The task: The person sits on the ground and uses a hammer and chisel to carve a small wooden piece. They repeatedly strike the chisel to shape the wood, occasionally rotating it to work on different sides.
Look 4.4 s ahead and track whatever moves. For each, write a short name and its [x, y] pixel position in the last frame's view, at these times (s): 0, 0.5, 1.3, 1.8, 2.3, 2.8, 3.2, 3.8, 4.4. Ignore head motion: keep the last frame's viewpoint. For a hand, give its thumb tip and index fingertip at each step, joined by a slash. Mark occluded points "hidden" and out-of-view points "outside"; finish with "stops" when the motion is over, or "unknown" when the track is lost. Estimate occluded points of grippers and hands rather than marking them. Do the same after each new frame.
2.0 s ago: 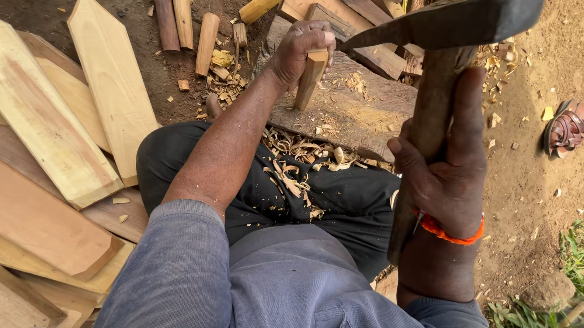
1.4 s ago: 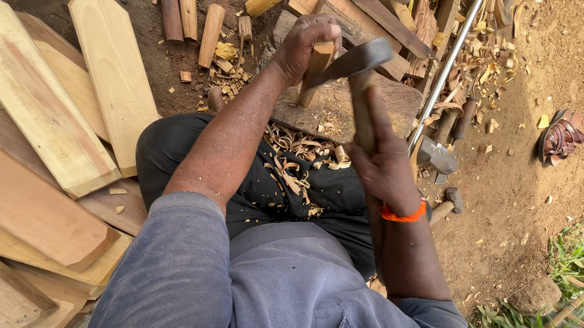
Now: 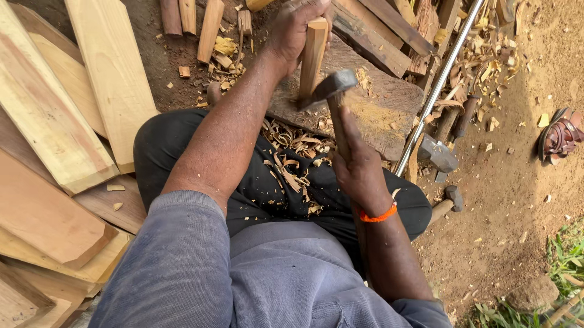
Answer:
adze with wooden handle: [341, 118] [406, 97] [409, 82] [416, 84] [403, 84] [387, 89] [361, 98] [376, 95] [343, 117]
small carved wooden piece: [312, 60] [315, 69] [319, 71] [318, 69] [315, 62] [311, 58] [310, 55] [314, 63] [315, 62]
left hand: [323, 2]/[329, 24] [340, 29]/[336, 41] [345, 30]/[340, 41] [342, 28]/[339, 40] [337, 18]/[335, 30] [325, 10]/[331, 28] [319, 6]/[329, 26] [329, 21]/[331, 35] [334, 13]/[335, 26]
right hand: [335, 155]/[348, 105] [381, 152]/[424, 94] [377, 141]/[431, 68] [383, 144]/[436, 79] [376, 141]/[421, 84] [366, 145]/[403, 86] [348, 144]/[374, 87] [357, 142]/[390, 85] [336, 152]/[354, 103]

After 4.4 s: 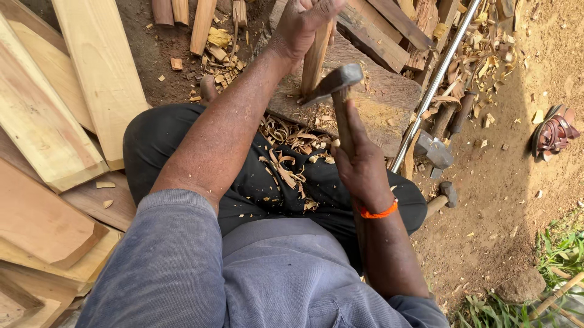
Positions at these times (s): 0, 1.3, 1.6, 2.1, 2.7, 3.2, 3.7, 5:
adze with wooden handle: [344, 114] [390, 85] [354, 94] [338, 107] [352, 98] [368, 97] [413, 84] [387, 94]
left hand: [337, 6]/[337, 20] [335, 18]/[336, 27] [339, 18]/[331, 28] [331, 7]/[332, 18] outside/[328, 21] [318, 5]/[325, 22] [337, 31]/[334, 34] [345, 32]/[336, 32]
right hand: [336, 150]/[356, 100] [366, 134]/[406, 66] [350, 136]/[377, 72] [333, 143]/[346, 87] [345, 145]/[366, 91] [352, 144]/[382, 91] [384, 142]/[434, 81] [369, 145]/[401, 88]

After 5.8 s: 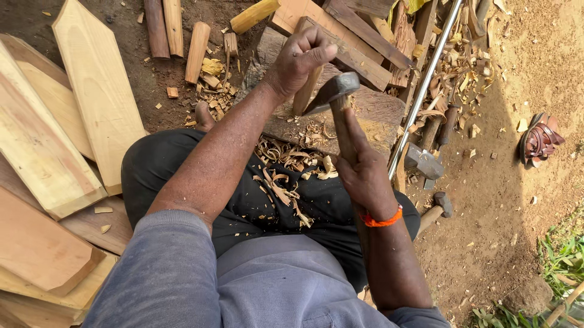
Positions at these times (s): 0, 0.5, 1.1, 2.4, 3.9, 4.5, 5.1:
adze with wooden handle: [343, 122] [356, 110] [361, 103] [404, 94] [326, 121] [349, 106] [341, 113]
small carved wooden piece: [307, 87] [305, 87] [299, 81] [307, 85] [299, 75] stops
left hand: [333, 48]/[319, 53] [330, 55]/[320, 63] [319, 44]/[312, 56] [325, 52]/[323, 56] [311, 34]/[315, 44] [312, 37]/[314, 46] [311, 37]/[310, 32]
right hand: [336, 154]/[350, 100] [348, 150]/[370, 90] [352, 154]/[373, 100] [374, 143]/[423, 84] [324, 154]/[332, 96] [340, 156]/[360, 103] [335, 153]/[352, 101]

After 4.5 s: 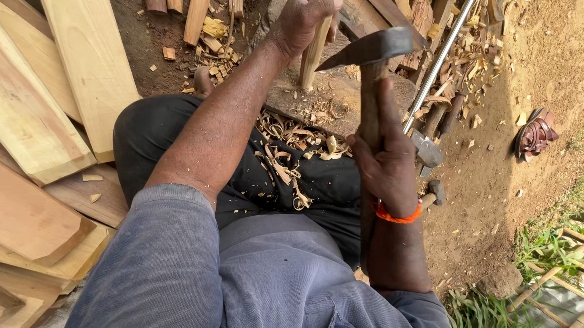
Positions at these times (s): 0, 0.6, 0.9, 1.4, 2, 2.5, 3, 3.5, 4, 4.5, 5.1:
adze with wooden handle: [371, 91] [361, 98] [366, 97] [382, 95] [340, 101] [341, 108] [375, 113] [415, 159] [428, 157] [427, 157] [424, 149]
small carved wooden piece: [314, 51] [313, 52] [311, 54] [311, 53] [313, 48] [310, 51] [312, 38] [317, 70] [331, 51] [350, 115] [321, 125]
left hand: [337, 8]/[336, 19] [335, 8]/[332, 2] [336, 5]/outside [334, 13]/[331, 16] [334, 5]/[331, 15] outside/[330, 17] outside [315, 82]/[306, 60] [327, 93]/[310, 56] [325, 140]/[336, 103] [313, 140]/[320, 133]
right hand: [353, 144]/[385, 89] [348, 141]/[376, 86] [351, 143]/[379, 91] [362, 145]/[398, 92] [334, 143]/[351, 89] [328, 139]/[349, 85] [356, 143]/[386, 96] [400, 178]/[408, 137] [412, 175]/[425, 131] [411, 175]/[424, 132] [409, 162]/[425, 119]

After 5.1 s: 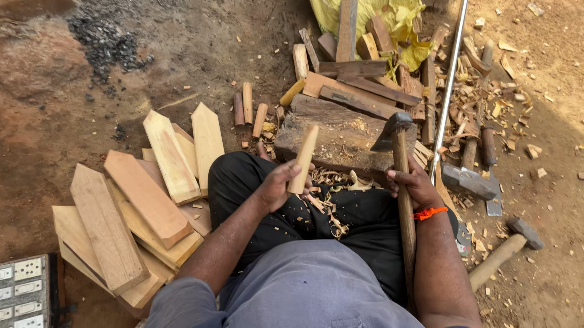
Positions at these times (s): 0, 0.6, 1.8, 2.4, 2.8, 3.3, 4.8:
adze with wooden handle: [401, 164] [395, 166] [364, 157] [332, 134] [323, 140] [335, 135] [335, 131]
small carved wooden piece: [304, 159] [284, 171] [307, 128] [313, 133] stops
left hand: [297, 166]/[310, 168] [282, 172]/[296, 167] [304, 110]/[314, 116] [315, 112]/[319, 119] [320, 112]/[319, 120] [317, 111]/[319, 120] [314, 110]/[320, 118]
right hand: [389, 174]/[394, 146] [385, 174]/[390, 147] [363, 181]/[371, 143] [332, 162]/[332, 124] [333, 162]/[331, 123] [334, 164]/[336, 125] [334, 160]/[338, 122]

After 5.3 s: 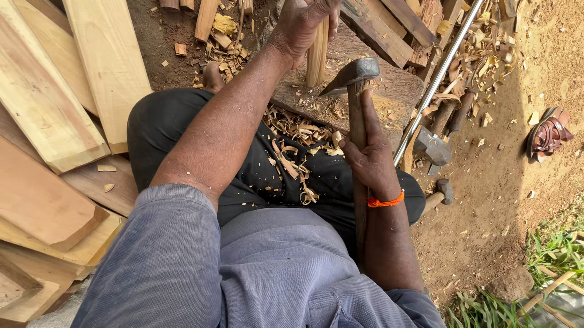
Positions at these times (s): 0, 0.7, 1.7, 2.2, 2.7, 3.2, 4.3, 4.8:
adze with wooden handle: [357, 108] [371, 102] [380, 94] [381, 92] [350, 101] [346, 104] [387, 94] [377, 92]
left hand: [338, 3]/[332, 26] [340, 7]/[338, 19] [340, 8]/[332, 33] [344, 17]/[333, 35] [338, 11]/[330, 29] outside/[326, 22] [344, 16]/[333, 38] [340, 11]/[332, 30]
right hand: [338, 142]/[366, 91] [354, 146]/[385, 90] [359, 143]/[393, 89] [357, 140]/[392, 80] [342, 140]/[365, 83] [337, 138]/[357, 80] [358, 143]/[400, 85] [356, 141]/[391, 82]

